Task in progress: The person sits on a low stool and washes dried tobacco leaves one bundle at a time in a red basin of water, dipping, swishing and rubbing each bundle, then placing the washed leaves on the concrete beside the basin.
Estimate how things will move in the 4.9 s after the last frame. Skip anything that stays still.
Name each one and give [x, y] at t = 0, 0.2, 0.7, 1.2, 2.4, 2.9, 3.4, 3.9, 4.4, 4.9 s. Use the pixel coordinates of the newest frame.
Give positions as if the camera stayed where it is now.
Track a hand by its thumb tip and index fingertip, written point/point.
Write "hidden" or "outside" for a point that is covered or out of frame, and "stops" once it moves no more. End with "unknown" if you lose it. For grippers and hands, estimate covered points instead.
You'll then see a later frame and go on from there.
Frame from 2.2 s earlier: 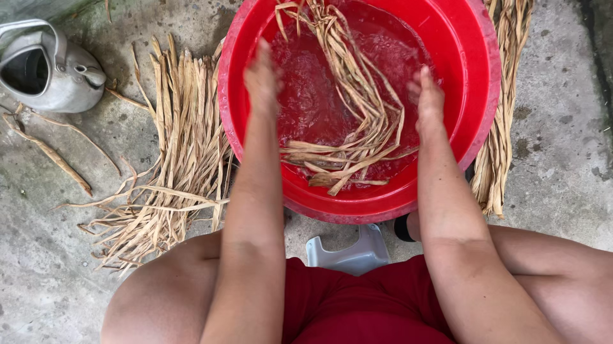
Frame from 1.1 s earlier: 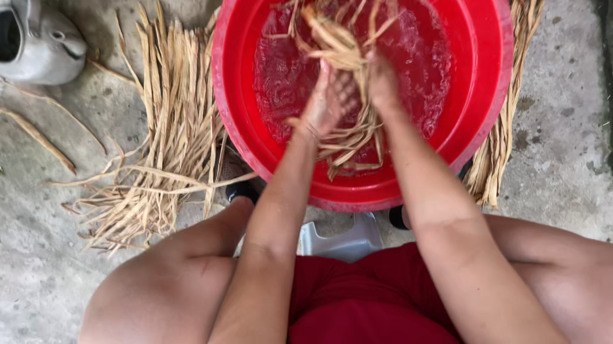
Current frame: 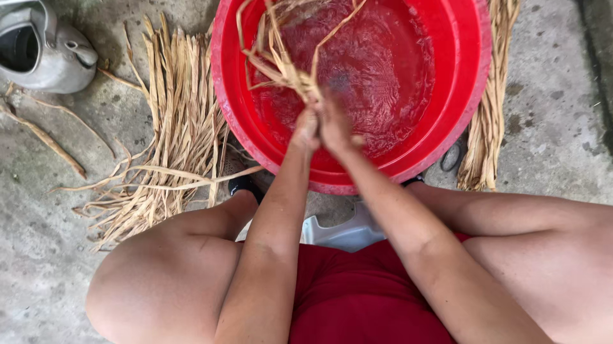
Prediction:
bundle of dried tobacco leaves: [299, 81] [322, 74] [315, 85] [315, 85] [316, 90] [312, 84] [317, 80] [318, 82] [320, 78] [326, 68]
left hand: [314, 90]/[332, 92] [329, 101]/[334, 102] [346, 128]/[343, 129] [337, 115]/[324, 114] [331, 141]/[331, 134] [330, 132]/[317, 115] [340, 122]/[334, 111] [338, 131]/[335, 125] [340, 116]/[339, 113] [342, 122]/[336, 118]
right hand: [315, 97]/[310, 90] [353, 89]/[352, 89] [357, 124]/[356, 119] [354, 126]/[353, 121] [359, 142]/[355, 131] [344, 138]/[340, 127] [343, 125]/[338, 113] [344, 127]/[344, 116] [344, 112]/[342, 108] [352, 95]/[356, 91]

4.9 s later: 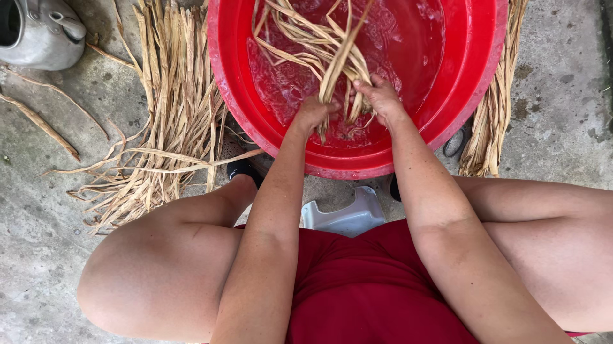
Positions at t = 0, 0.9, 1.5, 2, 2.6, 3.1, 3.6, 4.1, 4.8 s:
bundle of dried tobacco leaves: [328, 48] [313, 62] [310, 61] [312, 63] [312, 62] [312, 56] [391, 42] [273, 11] [312, 34]
left hand: [343, 106]/[337, 101] [340, 90]/[341, 93] [340, 97]/[331, 89] [341, 95]/[333, 88] [340, 100]/[337, 100] [333, 129]/[335, 123] [356, 160]/[346, 145] [303, 80]/[303, 78] [323, 81]/[319, 89]
right hand: [354, 77]/[359, 73] [345, 82]/[336, 90] [342, 109]/[343, 111] [343, 112]/[343, 112] [346, 88]/[339, 83] [322, 95]/[342, 74] [382, 23]/[381, 31] [343, 42]/[335, 49] [381, 78]/[372, 83]

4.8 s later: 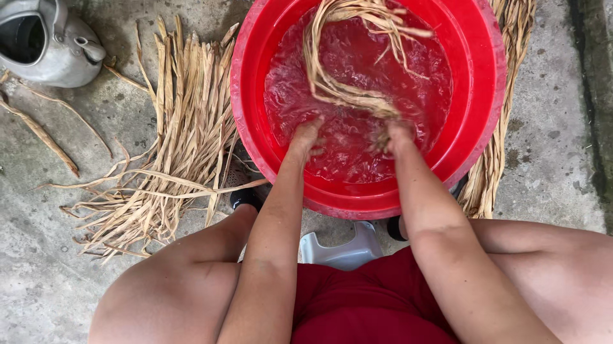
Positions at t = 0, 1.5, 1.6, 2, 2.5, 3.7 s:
bundle of dried tobacco leaves: [321, 72] [572, 120] [510, 105] [471, 123] hidden hidden
right hand: [383, 117]/[374, 121] [543, 153]/[546, 152] [496, 159]/[499, 157] [464, 167]/[475, 169] [506, 151]/[525, 139] [495, 86]/[484, 57]

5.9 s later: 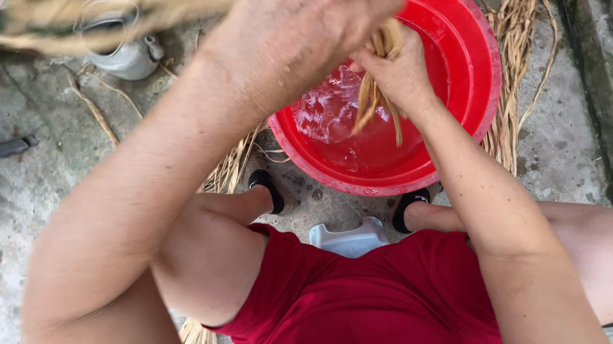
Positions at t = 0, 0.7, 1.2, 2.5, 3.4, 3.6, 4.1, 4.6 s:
bundle of dried tobacco leaves: [375, 38] [349, 89] [341, 104] [345, 96] [338, 97] [341, 97] [384, 112] [368, 108]
left hand: [350, 16]/[363, 5] [365, 130]/[354, 136] [362, 137]/[341, 148] [343, 115]/[362, 123] [352, 120]/[353, 134] [345, 132]/[337, 136] [360, 111]/[358, 129] [355, 107]/[373, 119]
right hand: [344, 57]/[351, 43] [364, 128]/[357, 130] [371, 80]/[393, 64] [353, 118]/[352, 122] [339, 136]/[335, 140] [377, 99]/[382, 105] [372, 112]/[383, 118] [368, 107]/[365, 117]

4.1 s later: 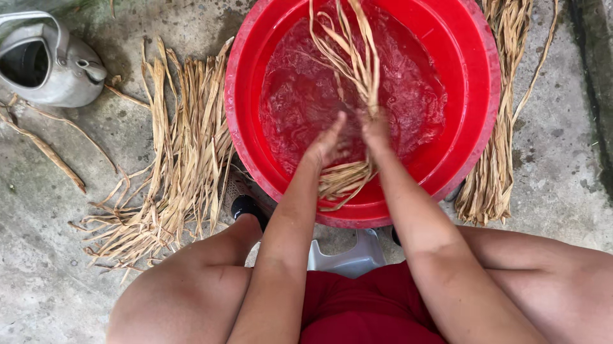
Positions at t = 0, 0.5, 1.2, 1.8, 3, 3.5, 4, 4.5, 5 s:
bundle of dried tobacco leaves: [369, 105] [352, 103] [358, 117] [326, 126] [349, 164] [368, 94] [362, 84] [365, 88] [356, 97]
left hand: [343, 111]/[343, 124] [337, 104]/[358, 114] [369, 136]/[353, 129] [327, 103]/[355, 99] [377, 119]/[376, 124] [333, 118]/[312, 99] [337, 123]/[338, 132] [350, 117]/[360, 121] [340, 126]/[336, 127]
right hand: [356, 108]/[369, 111] [352, 103]/[349, 113] [365, 87]/[378, 81] [308, 107]/[312, 91] [374, 63]/[365, 91] [387, 98]/[397, 107] [360, 115]/[361, 123] [360, 106]/[355, 107] [366, 103]/[369, 107]

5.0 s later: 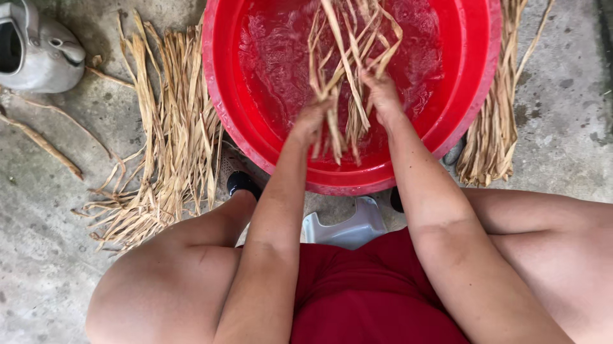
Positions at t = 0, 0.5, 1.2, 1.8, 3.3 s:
bundle of dried tobacco leaves: [350, 62] [353, 65] [363, 53] [361, 44] [328, 30]
left hand: [334, 94]/[332, 97] [352, 111]/[350, 111] [353, 127]/[351, 115] [363, 137]/[347, 146] [335, 103]/[330, 116]
right hand: [360, 67]/[364, 72] [345, 96]/[350, 96] [342, 106]/[344, 100] [340, 86]/[336, 86] [320, 139]/[320, 143]

